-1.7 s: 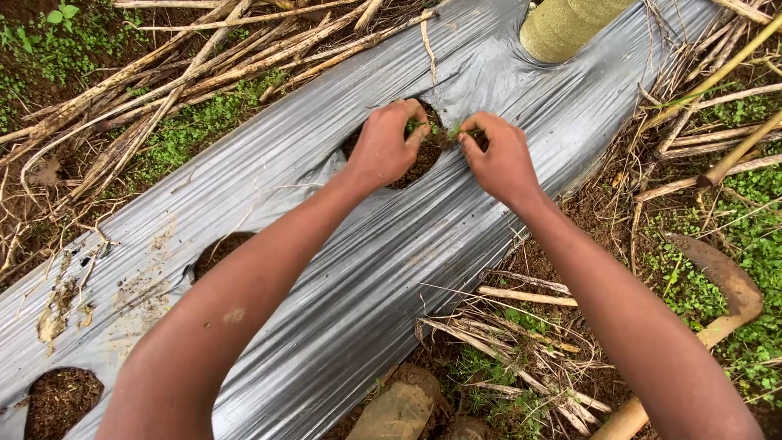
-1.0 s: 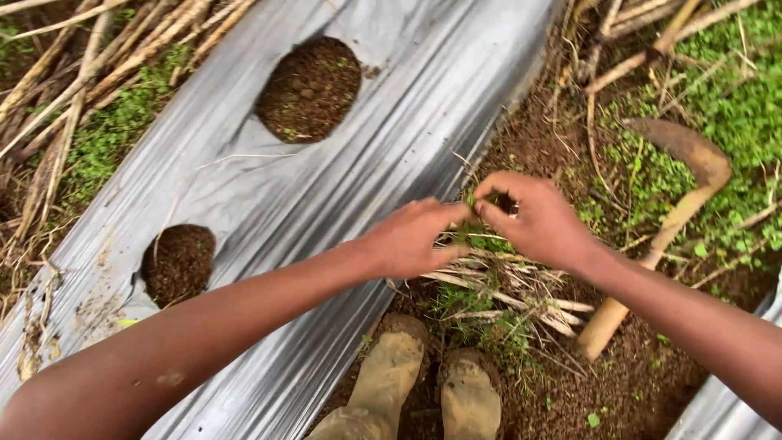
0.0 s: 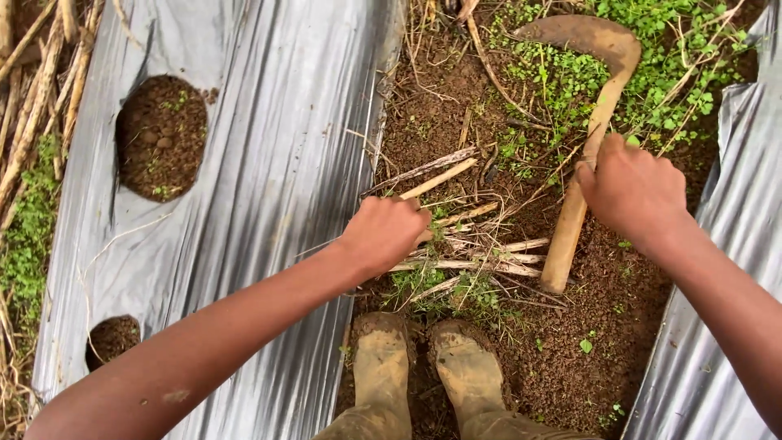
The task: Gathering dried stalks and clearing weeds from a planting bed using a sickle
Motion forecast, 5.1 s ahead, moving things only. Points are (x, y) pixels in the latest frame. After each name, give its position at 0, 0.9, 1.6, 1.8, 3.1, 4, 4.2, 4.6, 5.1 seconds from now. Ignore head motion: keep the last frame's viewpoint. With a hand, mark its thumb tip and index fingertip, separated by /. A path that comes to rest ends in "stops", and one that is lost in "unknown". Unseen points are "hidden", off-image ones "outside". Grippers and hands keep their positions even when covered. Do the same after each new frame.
sickle with wooden handle: (596, 132) outside outside outside (747, 254) (764, 270) outside outside (703, 255)
bunch of short dried stalks: (455, 248) (473, 247) (484, 269) stops
left hand: (409, 222)/(408, 227) (507, 233)/(501, 209) (679, 222)/(708, 185) (708, 190)/(759, 138) (702, 145)/(687, 136) (656, 162)/(640, 120) (630, 154)/(634, 128) (618, 149)/(612, 124) (620, 154)/(614, 135)
right hand: (576, 161)/(611, 165) (725, 202)/(763, 196) outside (774, 349)/outside (686, 292)/(716, 279) (704, 308)/(722, 292) outside outside (641, 272)/(659, 258)

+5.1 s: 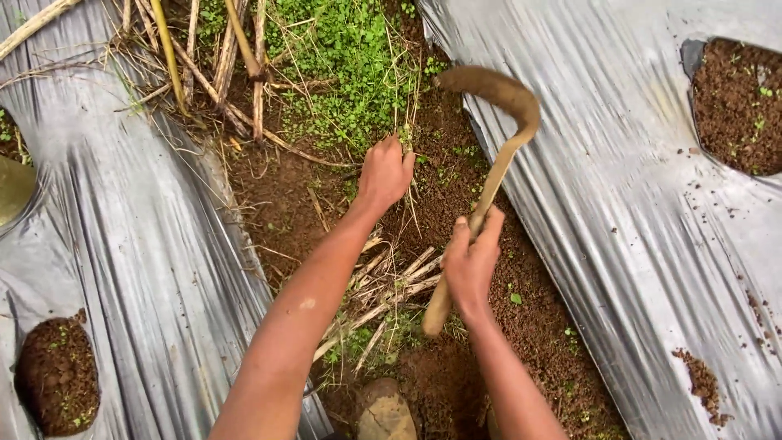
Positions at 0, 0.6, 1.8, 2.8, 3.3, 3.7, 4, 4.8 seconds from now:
sickle with wooden handle: (491, 186) (460, 213) (462, 174) (451, 194) (461, 184) (452, 233) (456, 237) (501, 220)
tuft of leafy green weeds: (397, 132) (400, 140) (373, 153) (377, 161) (381, 170) (388, 185) (390, 202) hidden
left hand: (409, 153)/(400, 142) (400, 157)/(396, 147) (390, 175)/(375, 164) (371, 177)/(368, 158) (370, 183)/(367, 165) (381, 196)/(378, 177) (373, 216)/(380, 199) (406, 205)/(400, 194)
right hand: (463, 224)/(469, 206) (446, 250)/(450, 233) (446, 213)/(448, 194) (447, 227)/(446, 213) (454, 222)/(453, 207) (451, 265)/(449, 251) (459, 276)/(454, 262) (486, 264)/(490, 247)

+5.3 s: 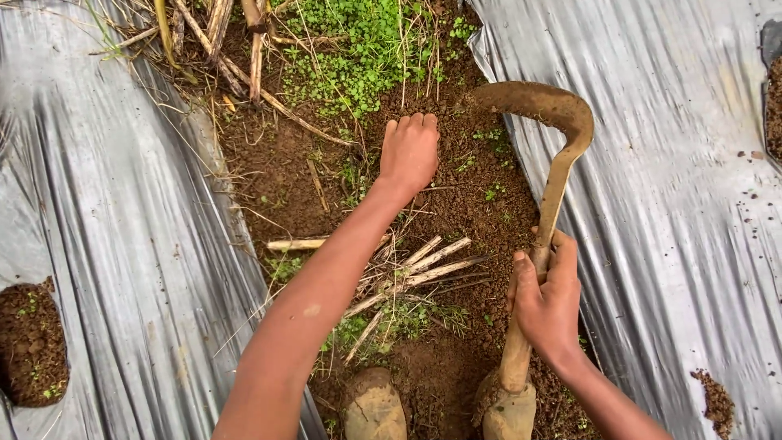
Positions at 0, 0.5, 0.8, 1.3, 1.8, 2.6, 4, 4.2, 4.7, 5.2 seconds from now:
sickle with wooden handle: (550, 213) (550, 209) (559, 212) (486, 193) (481, 204) (449, 212) (477, 246) (502, 215) (487, 253) (538, 210)
left hand: (434, 139)/(430, 129) (458, 161)/(464, 146) (462, 158)/(468, 151) (372, 200)/(367, 203) (380, 215)/(375, 218) (371, 210)/(357, 194) (375, 236)/(381, 215) (379, 237)/(380, 223) (407, 246)/(405, 221) (414, 185)/(408, 175)
right hand: (524, 258)/(537, 233) (524, 253)/(537, 226) (533, 255)/(546, 227) (477, 230)/(474, 212) (474, 245)/(474, 230) (451, 244)/(449, 233) (488, 280)/(484, 261) (494, 253)/(495, 236) (486, 292)/(485, 287) (520, 258)/(526, 233)

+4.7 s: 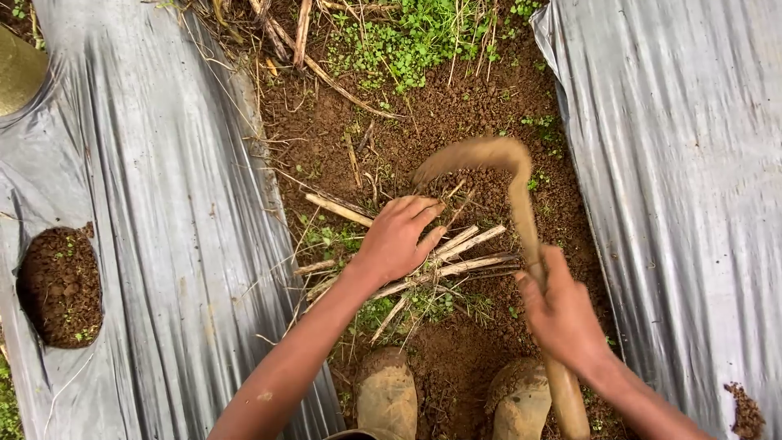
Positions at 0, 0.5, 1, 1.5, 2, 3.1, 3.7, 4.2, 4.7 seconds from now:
sickle with wooden handle: (529, 244) (591, 205) (540, 239) (554, 234) (673, 250) (615, 257) (635, 241) (615, 229) (594, 216)
bunch of short dried stalks: (418, 264) (418, 264) (418, 264) (418, 264) (410, 270) (313, 229) (315, 216) (301, 231) (318, 231)
left hand: (445, 230)/(443, 205) (454, 169)/(449, 159) (435, 201)/(431, 198) (412, 233)/(435, 212) (411, 349)/(442, 240) (368, 214)/(297, 160) (431, 221)/(464, 215) (356, 235)/(358, 215) (374, 176)/(377, 135)
right hand: (524, 284)/(523, 279) (566, 252)/(574, 228) (539, 269)/(533, 254) (560, 284)/(559, 267) (669, 303)/(679, 266) (613, 315)/(624, 281) (623, 291)/(635, 268) (605, 280)/(614, 255) (582, 268)/(591, 250)

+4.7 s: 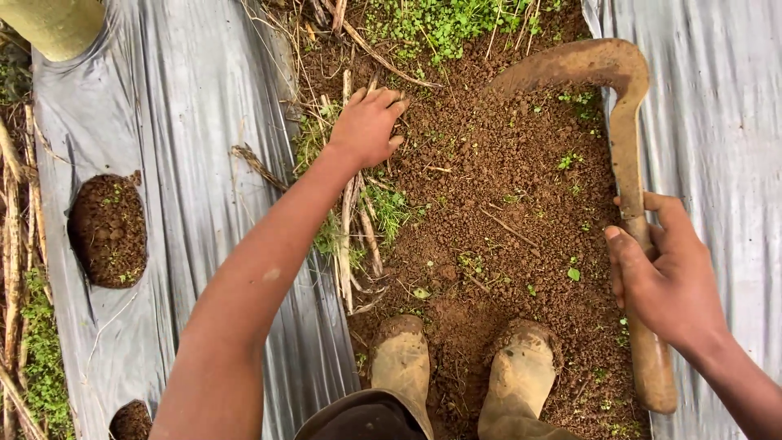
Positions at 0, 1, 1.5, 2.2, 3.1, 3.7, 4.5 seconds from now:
sickle with wooden handle: (629, 183) outside outside outside (688, 22) (635, 37) (599, 59)
bunch of short dried stalks: (345, 196) (329, 196) (341, 184) (340, 129) stops
left hand: (405, 142)/(411, 101) (383, 185)/(365, 182) (424, 138)/(419, 129) outside outside outside outside
right hand: (611, 234)/(622, 217) (732, 34)/outside (621, 30)/outside (698, 16)/outside (637, 81)/(658, 45) (598, 94)/(613, 62) (571, 108)/(578, 81)

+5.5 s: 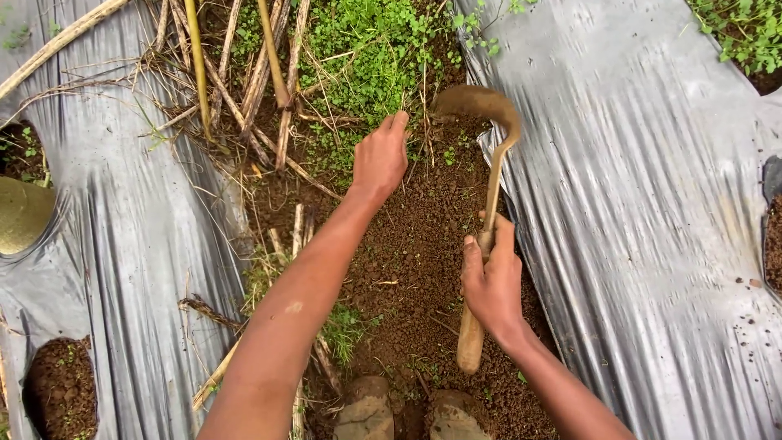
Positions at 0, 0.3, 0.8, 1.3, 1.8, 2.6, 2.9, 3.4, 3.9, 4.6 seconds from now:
sickle with wooden handle: (492, 202) (493, 212) (522, 183) (537, 139) (479, 189) (442, 210) (440, 215) (462, 250) (455, 237) (433, 225)
left hand: (403, 136)/(407, 126) (419, 149)/(423, 140) (438, 144)/(433, 140) (409, 132)/(396, 121) (384, 139)/(377, 128) (379, 152)/(391, 141) (370, 156)/(379, 140) (365, 159)/(373, 143) (364, 164)/(369, 146) (358, 179)/(364, 164)
right hand: (475, 244)/(479, 218) (474, 254)/(480, 229) (500, 230)/(504, 203) (518, 185)/(519, 165) (454, 226)/(459, 208) (422, 241)/(428, 226) (414, 248)/(421, 230) (431, 277)/(442, 259) (427, 266)/(435, 249) (416, 259)/(417, 244)

